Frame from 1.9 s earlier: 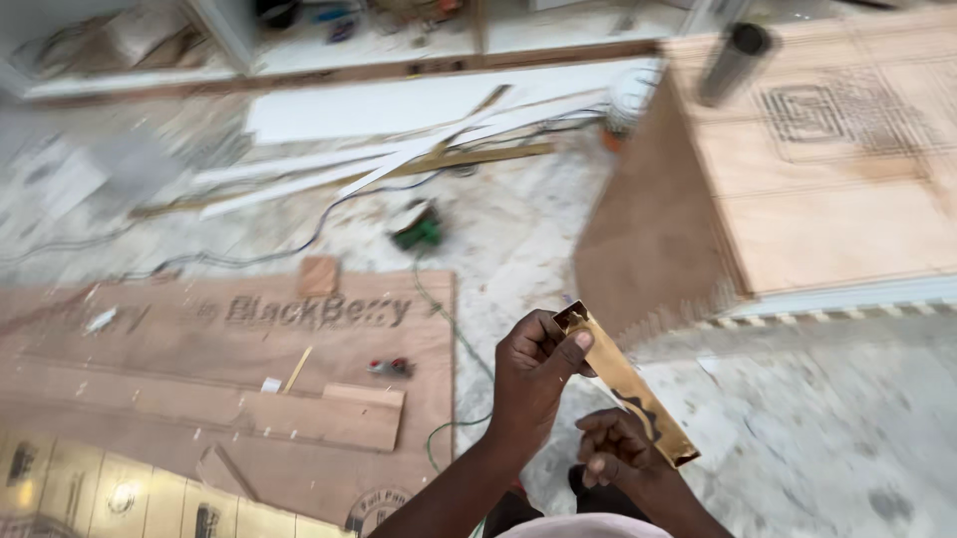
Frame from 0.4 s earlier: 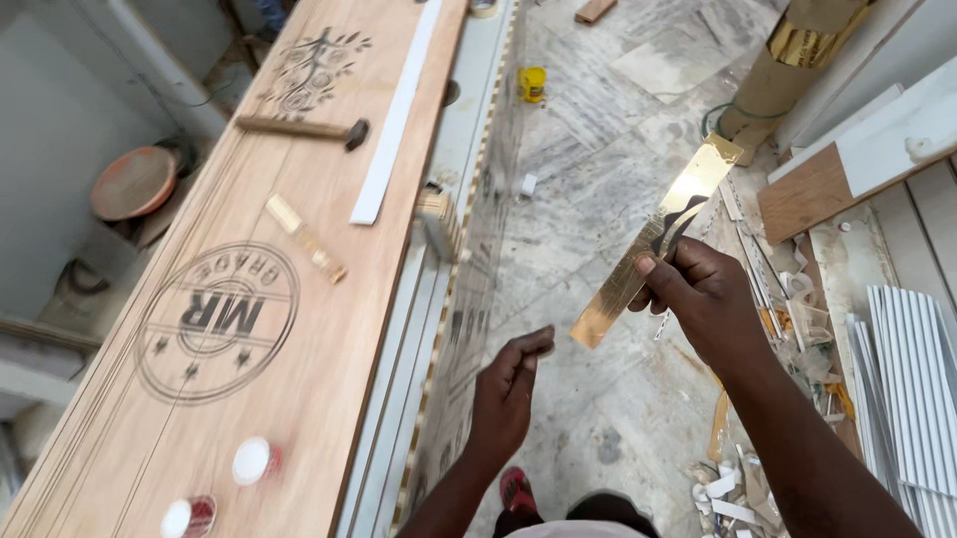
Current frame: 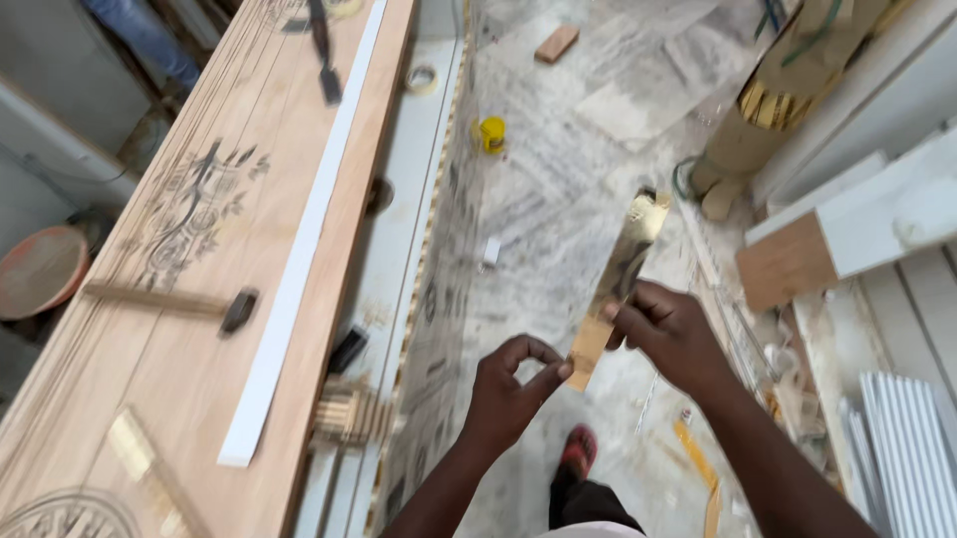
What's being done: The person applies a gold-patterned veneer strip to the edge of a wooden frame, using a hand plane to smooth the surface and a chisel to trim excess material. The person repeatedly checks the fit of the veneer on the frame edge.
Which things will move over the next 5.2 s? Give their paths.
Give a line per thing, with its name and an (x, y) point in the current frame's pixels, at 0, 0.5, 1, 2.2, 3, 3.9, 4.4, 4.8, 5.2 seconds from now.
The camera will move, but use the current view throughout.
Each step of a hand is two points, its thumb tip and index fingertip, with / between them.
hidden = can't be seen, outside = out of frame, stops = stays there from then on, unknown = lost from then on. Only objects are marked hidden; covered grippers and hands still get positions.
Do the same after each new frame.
gold veneer strip with black pattern: (619, 287) (562, 50) outside outside outside outside outside stops
left hand: (564, 367)/(555, 367) (554, 94)/(551, 99) outside outside outside outside outside outside outside
right hand: (611, 304)/(609, 314) (567, 91)/(572, 95) outside outside outside outside outside outside outside

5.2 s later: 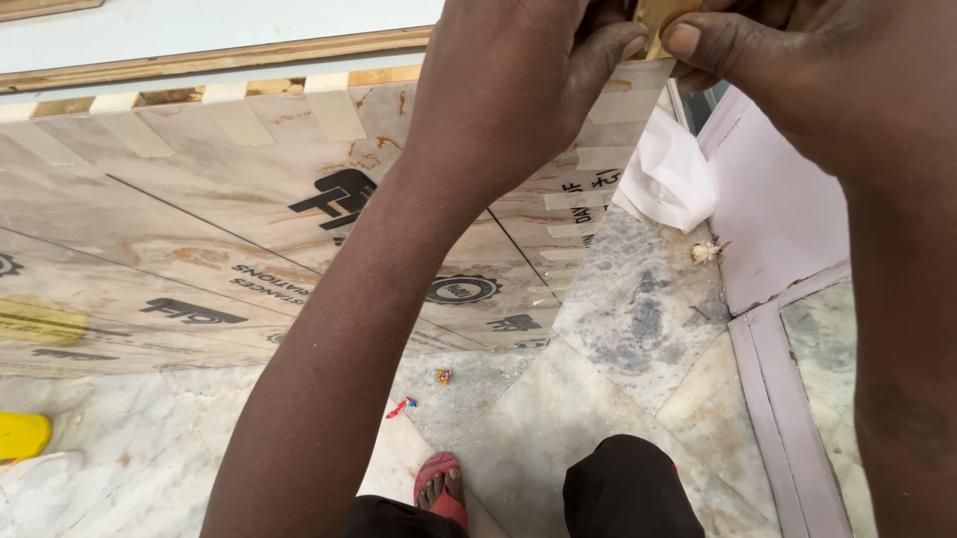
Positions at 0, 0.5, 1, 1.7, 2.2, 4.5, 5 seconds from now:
gold veneer strip with black pattern: (662, 18) (662, 12) outside outside outside (661, 39) outside
left hand: (630, 37)/(604, 5) (629, 32)/(610, 18) (640, 22)/outside (644, 62)/outside (621, 55)/outside unknown
right hand: (681, 33)/(688, 9) (672, 24)/outside (668, 36)/outside (679, 65)/outside (676, 74)/outside (727, 71)/(759, 45) (664, 38)/(706, 19)

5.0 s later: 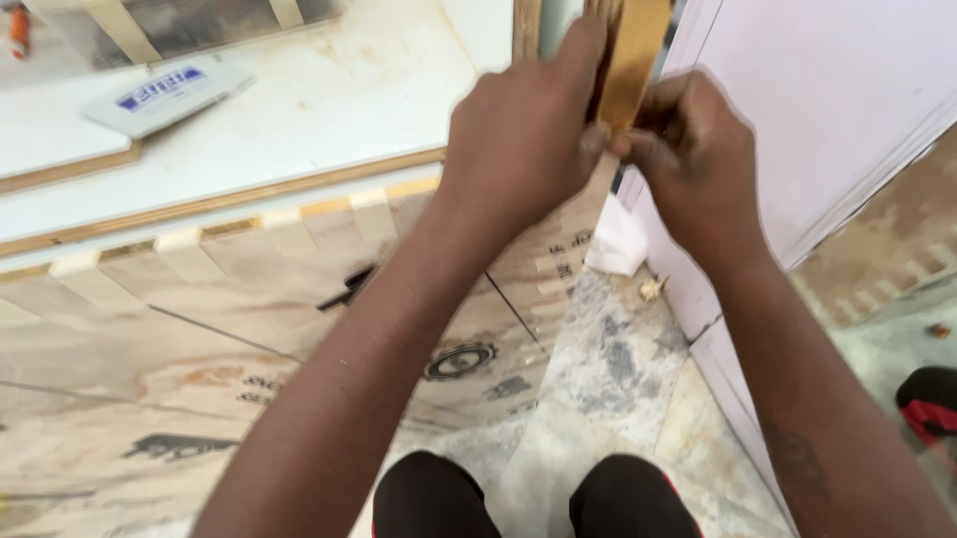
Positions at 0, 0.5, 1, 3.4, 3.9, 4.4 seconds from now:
gold veneer strip with black pattern: (634, 57) outside outside hidden (643, 68) outside
left hand: (601, 130)/(582, 50) (596, 127)/(582, 82) outside unknown
right hand: (615, 131)/(642, 117) (634, 145)/(669, 22) (631, 160)/(677, 36) unknown

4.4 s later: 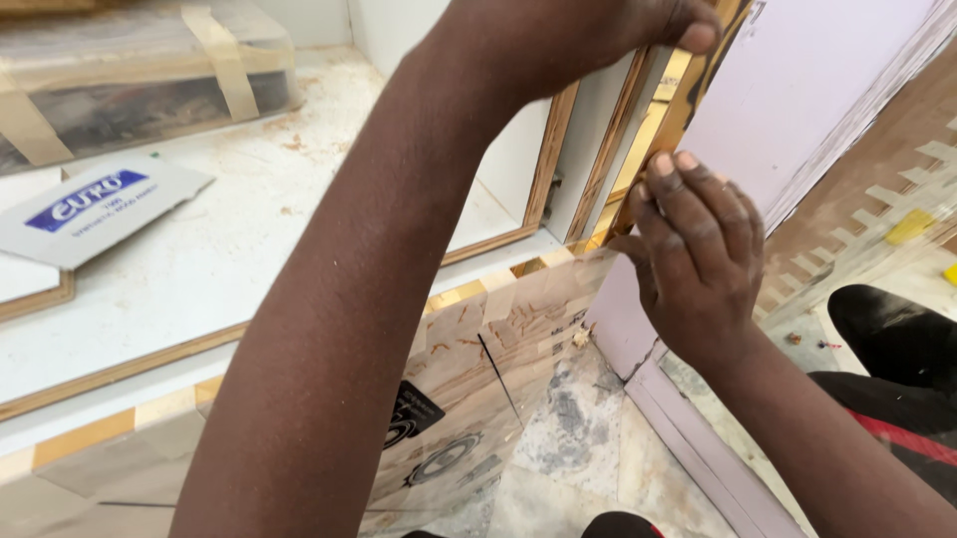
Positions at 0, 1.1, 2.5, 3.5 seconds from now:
gold veneer strip with black pattern: (680, 105) (693, 66) (659, 64) (614, 124)
left hand: (710, 18)/(683, 4) (724, 56)/outside (628, 175)/(598, 143) (590, 231)/(565, 155)
right hand: (611, 231)/(636, 195) (614, 240)/(628, 194) (621, 238)/(610, 214) (540, 170)/(557, 149)

